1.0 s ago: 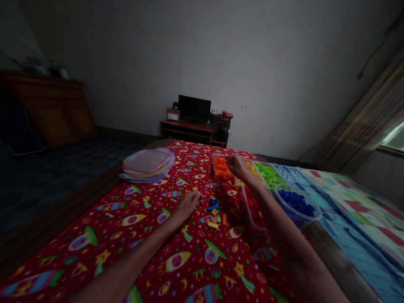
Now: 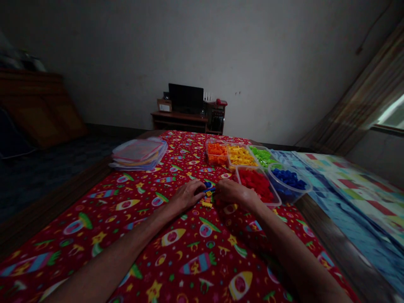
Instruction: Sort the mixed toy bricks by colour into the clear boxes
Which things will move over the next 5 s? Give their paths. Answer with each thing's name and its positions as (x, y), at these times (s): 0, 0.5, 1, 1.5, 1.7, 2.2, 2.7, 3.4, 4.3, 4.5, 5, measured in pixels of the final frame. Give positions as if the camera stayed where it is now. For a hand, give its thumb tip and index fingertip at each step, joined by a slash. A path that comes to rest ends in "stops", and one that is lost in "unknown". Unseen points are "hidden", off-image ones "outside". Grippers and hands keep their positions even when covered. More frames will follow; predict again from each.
left hand: (205, 193)/(206, 192) (199, 188)/(202, 187) (195, 186)/(201, 184) (194, 187)/(200, 186) (194, 186)/(200, 186) (194, 186)/(199, 184) (196, 187)/(201, 187) (201, 186)/(198, 185) (206, 194)/(207, 190) (207, 199)/(211, 196) (204, 193)/(202, 180)
right hand: (218, 196)/(218, 197) (208, 198)/(207, 198) (211, 191)/(210, 195) (220, 138)/(218, 138) (219, 144)/(218, 150) (206, 190)/(201, 187) (207, 186)/(204, 185) (210, 188)/(206, 185) unknown

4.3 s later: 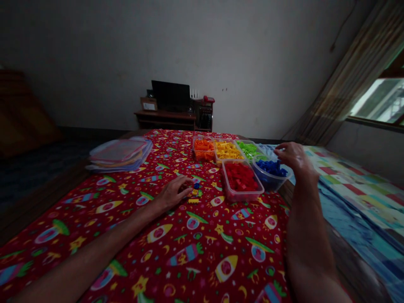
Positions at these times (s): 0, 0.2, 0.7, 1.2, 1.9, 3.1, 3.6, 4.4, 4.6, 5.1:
long yellow brick: (194, 200) (193, 199) (194, 201) (198, 190) (203, 175) hidden hidden hidden hidden hidden
left hand: (192, 189)/(194, 186) (194, 194)/(198, 191) (190, 189)/(188, 176) (175, 174)/(177, 172) (177, 180)/(183, 176) (178, 183)/(186, 182) (178, 183)/(186, 183) stops

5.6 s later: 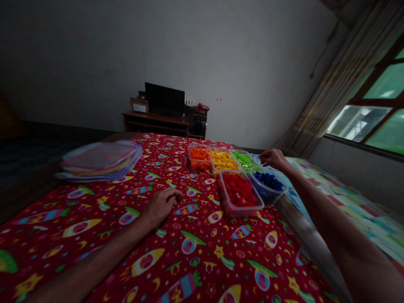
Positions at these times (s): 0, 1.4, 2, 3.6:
right hand: (261, 160)/(257, 160) (273, 185)/(259, 183) (231, 193)/(225, 187) (237, 180)/(231, 180)

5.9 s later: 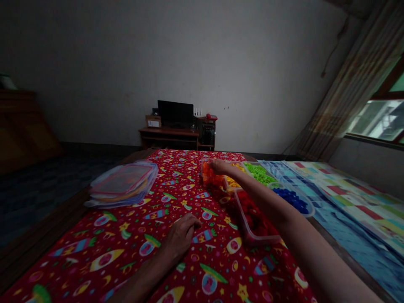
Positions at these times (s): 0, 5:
clear rectangular lid: (122, 179) (135, 165)
left hand: (194, 224)/(201, 229) (119, 175)/(120, 174)
right hand: (212, 172)/(210, 170) (224, 260)/(213, 265)

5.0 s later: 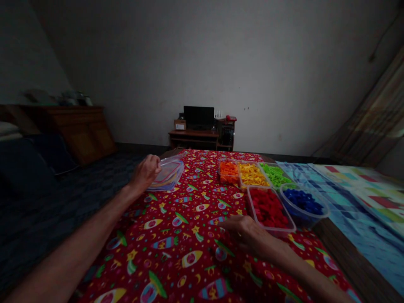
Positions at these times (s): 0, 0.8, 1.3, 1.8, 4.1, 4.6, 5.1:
clear rectangular lid: (169, 161) (231, 164) (230, 166) (226, 166) stops
pink-rimmed lid: (165, 173) (165, 173) (165, 173) (165, 173) hidden hidden (247, 160)
left hand: (160, 167)/(160, 167) (225, 168)/(222, 171) (221, 168)/(219, 174) (219, 173)/(214, 178) unknown
right hand: (232, 237)/(223, 239) (240, 173)/(239, 174) (240, 172)/(238, 174) (240, 176)/(238, 179) (238, 183)/(237, 183) (241, 180)/(240, 181) unknown

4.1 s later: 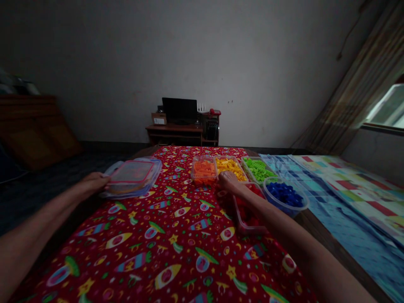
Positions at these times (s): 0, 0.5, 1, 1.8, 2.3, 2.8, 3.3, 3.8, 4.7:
pink-rimmed lid: hidden hidden (228, 157) (236, 141) (272, 168) (253, 204) (244, 209) (243, 212) (242, 215)
clear box of red bricks: (252, 210) (252, 210) (252, 210) (252, 210) (254, 208) (248, 220) (243, 218) (242, 220) (241, 223)

